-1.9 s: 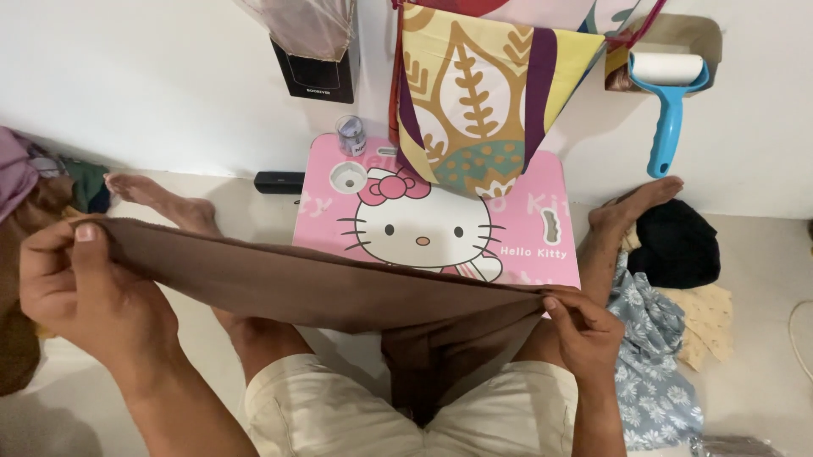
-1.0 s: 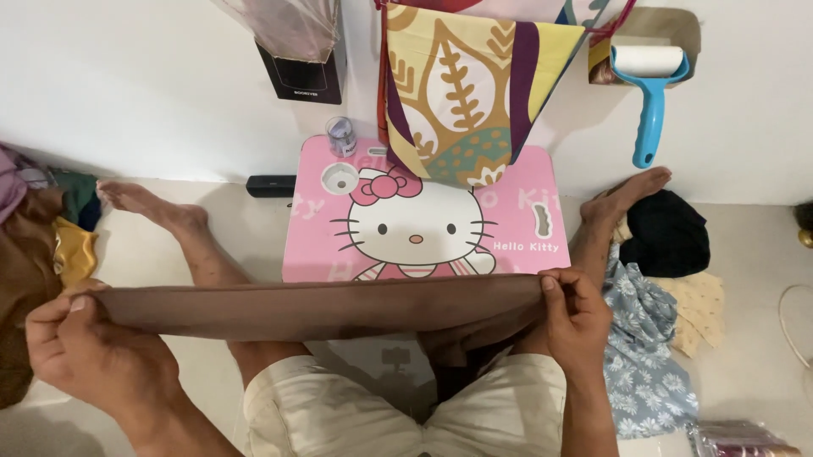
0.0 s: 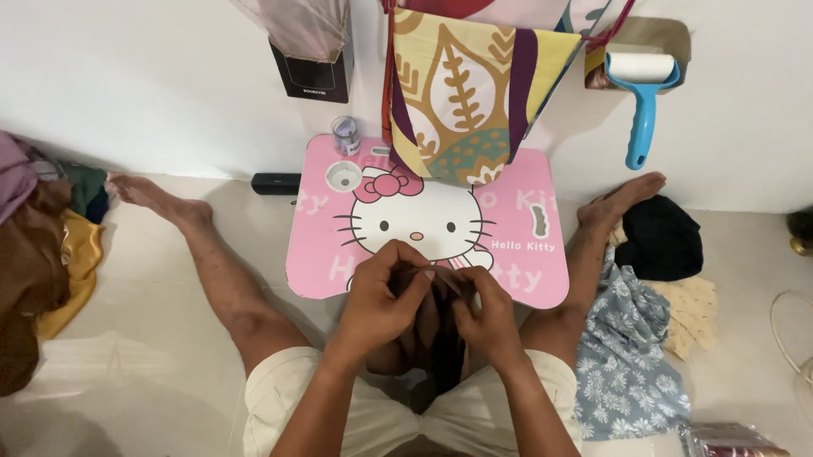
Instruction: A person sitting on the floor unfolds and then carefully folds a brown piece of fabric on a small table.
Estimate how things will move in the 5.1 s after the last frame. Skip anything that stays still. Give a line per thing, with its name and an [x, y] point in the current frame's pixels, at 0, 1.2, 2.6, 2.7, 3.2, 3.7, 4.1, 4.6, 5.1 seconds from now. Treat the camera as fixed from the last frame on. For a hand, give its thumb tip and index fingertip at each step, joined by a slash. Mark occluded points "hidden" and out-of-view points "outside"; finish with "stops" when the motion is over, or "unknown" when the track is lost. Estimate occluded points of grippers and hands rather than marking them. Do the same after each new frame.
brown fabric: [426, 328] [426, 316] [405, 294] [401, 294] [394, 304] [427, 319] [421, 319] [414, 316] [414, 317]
left hand: [426, 277]/[426, 271] [373, 315]/[367, 309] [302, 247]/[290, 248] [307, 248]/[298, 247] [457, 303]/[443, 266] [428, 286]/[422, 299] [420, 293]/[406, 301] [401, 286]/[387, 293] [405, 289]/[388, 295]
right hand: [459, 296]/[453, 280] [487, 280]/[490, 272] [517, 261]/[517, 252] [511, 266]/[511, 256] [480, 290]/[476, 281] [479, 294]/[472, 281] [479, 288]/[476, 276] [480, 288]/[481, 288] [470, 291]/[473, 276]

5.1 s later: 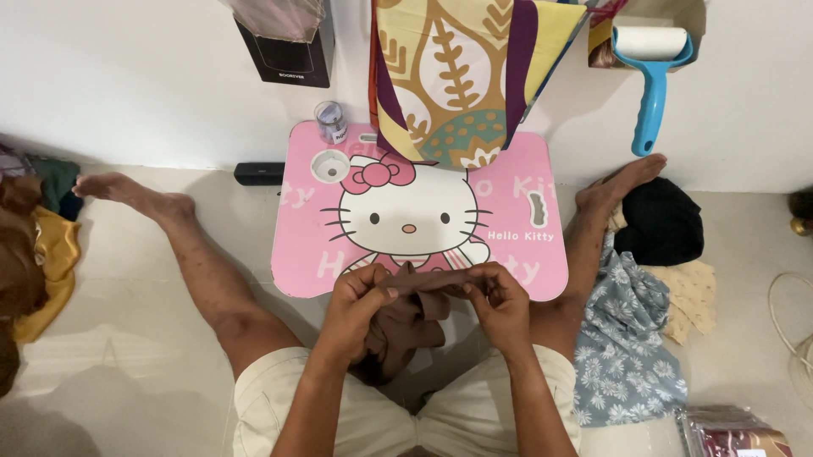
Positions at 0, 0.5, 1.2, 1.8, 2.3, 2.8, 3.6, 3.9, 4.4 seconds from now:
brown fabric: [406, 320] [433, 319] [394, 332] [429, 345] [451, 327] [464, 334] [445, 320] [426, 341] [424, 312]
left hand: [396, 293]/[377, 301] [422, 294]/[399, 285] [473, 331]/[471, 286] [449, 327]/[431, 330] [360, 291]/[345, 301] [456, 301]/[459, 291] [271, 300]/[283, 273] [391, 319]/[409, 280] [326, 273]/[329, 265]
right hand: [465, 288]/[468, 273] [504, 279]/[506, 270] [488, 302]/[484, 295] [522, 278]/[516, 276] [701, 287]/[691, 283] [535, 294]/[535, 280] outside [462, 328]/[477, 259] [532, 256]/[530, 249]

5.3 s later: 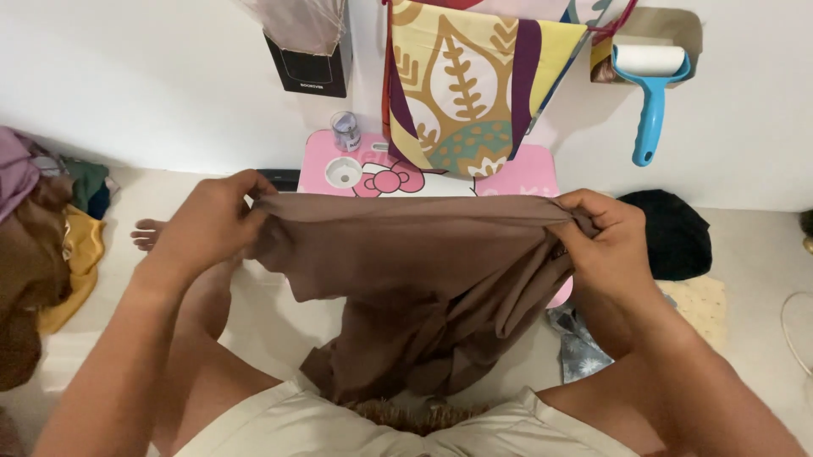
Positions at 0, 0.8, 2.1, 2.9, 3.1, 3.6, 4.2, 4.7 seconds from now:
brown fabric: [413, 279] [345, 291] [397, 267] [397, 286] [402, 296] [414, 296] [409, 297] [403, 295]
left hand: [257, 216]/[265, 200] [301, 146]/[333, 92] [421, 199]/[438, 179] [390, 225]/[416, 214] [428, 219]/[426, 194] [436, 196]/[438, 191] [441, 211]/[444, 209] [434, 203]/[441, 203]
right hand: [547, 219]/[546, 216] [451, 366]/[430, 354] [460, 193]/[449, 193] [450, 202]/[437, 198] [453, 209]/[447, 198] [459, 201]/[458, 192] [459, 196]/[454, 178] [463, 193]/[458, 181]

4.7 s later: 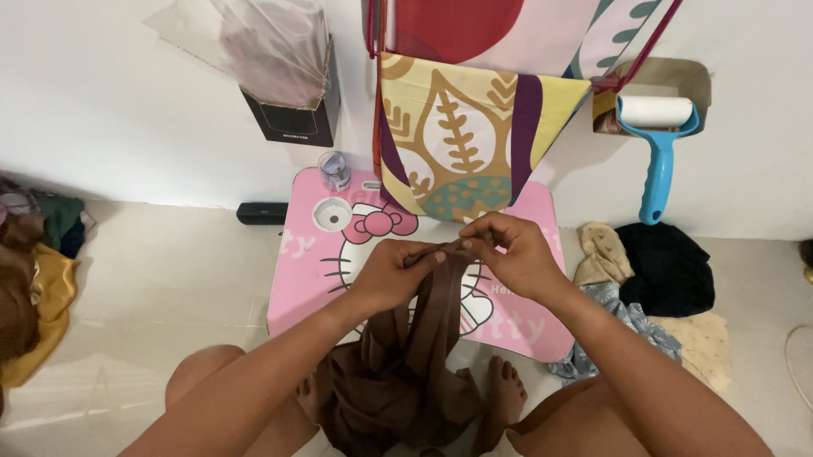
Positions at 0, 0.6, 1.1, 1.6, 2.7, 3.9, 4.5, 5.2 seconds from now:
brown fabric: [406, 358] [407, 354] [405, 354] [404, 354] [427, 327] [432, 309] [428, 303] [422, 305]
left hand: [436, 257]/[444, 254] [428, 241]/[435, 240] [433, 244]/[441, 240] [436, 244]/[447, 240] [354, 279]/[375, 247] [233, 242]/[257, 227] [220, 221]/[242, 205] [191, 225]/[206, 216]
right hand: [467, 246]/[461, 234] [468, 244]/[459, 239] [452, 258]/[451, 252] [450, 251]/[449, 236] [584, 193]/[588, 192] [748, 189]/[753, 181] [642, 199]/[646, 205] [636, 200]/[635, 191]

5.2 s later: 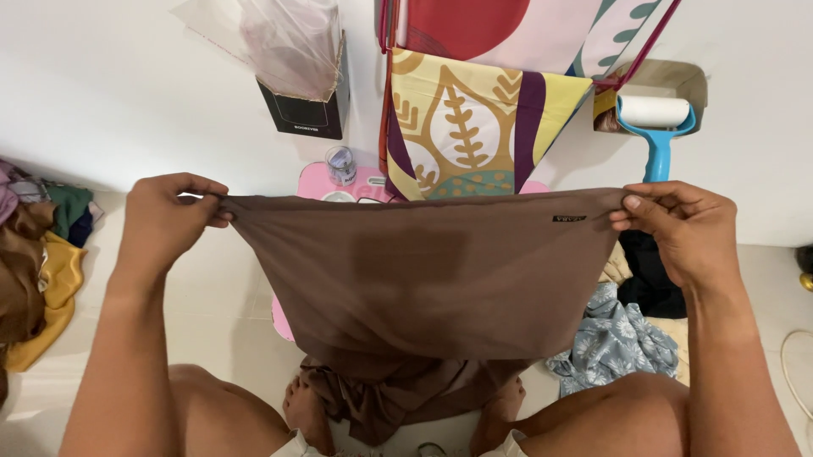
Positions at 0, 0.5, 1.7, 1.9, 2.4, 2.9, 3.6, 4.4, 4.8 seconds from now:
brown fabric: [426, 292] [419, 293] [420, 293] [415, 343] [424, 299] [415, 293] [407, 292] [417, 287] [420, 321]
left hand: [209, 205]/[224, 198] [149, 206]/[155, 192] [191, 220]/[186, 204] [65, 242]/[46, 227] [172, 184]/[165, 158] [179, 182]/[175, 164] [185, 183]/[183, 174] [159, 177]/[159, 164] [271, 192]/[263, 162]
right hand: [633, 200]/[632, 192] [768, 234]/[762, 215] [715, 212]/[718, 205] [761, 231]/[760, 223] [672, 202]/[682, 197] [649, 202]/[652, 197] [642, 211]/[654, 190] [671, 208]/[685, 192] [573, 220]/[584, 199]

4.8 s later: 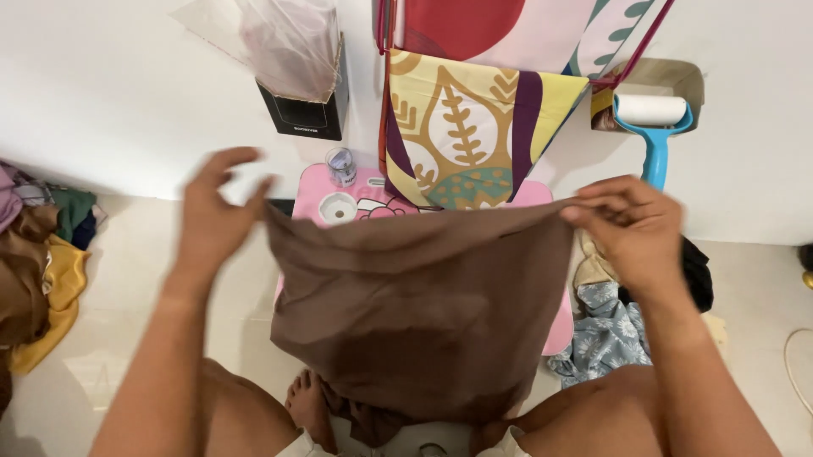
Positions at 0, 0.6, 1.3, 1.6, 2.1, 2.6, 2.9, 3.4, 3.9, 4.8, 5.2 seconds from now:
brown fabric: [419, 317] [393, 322] [396, 323] [394, 324] [385, 320] [349, 313] [344, 310] [373, 295] [410, 284] [370, 285] [370, 287]
left hand: [269, 190]/[260, 161] [453, 247]/[457, 234] [434, 236]/[435, 234] [432, 235]/[430, 234] [405, 213]/[403, 209] [355, 178]/[350, 176] [318, 168]/[318, 161] [213, 133]/[215, 127] [180, 103]/[187, 101] [185, 146]/[189, 143] [184, 151]/[184, 146]
right hand: [571, 215]/[582, 194] [450, 239]/[455, 218] [452, 259]/[460, 247] [444, 267]/[452, 256] [426, 299]/[429, 291] [385, 338]/[389, 333] [405, 358]/[405, 349] [512, 351]/[513, 339] [554, 283]/[558, 292] [475, 286]/[473, 284] [492, 286]/[492, 283]

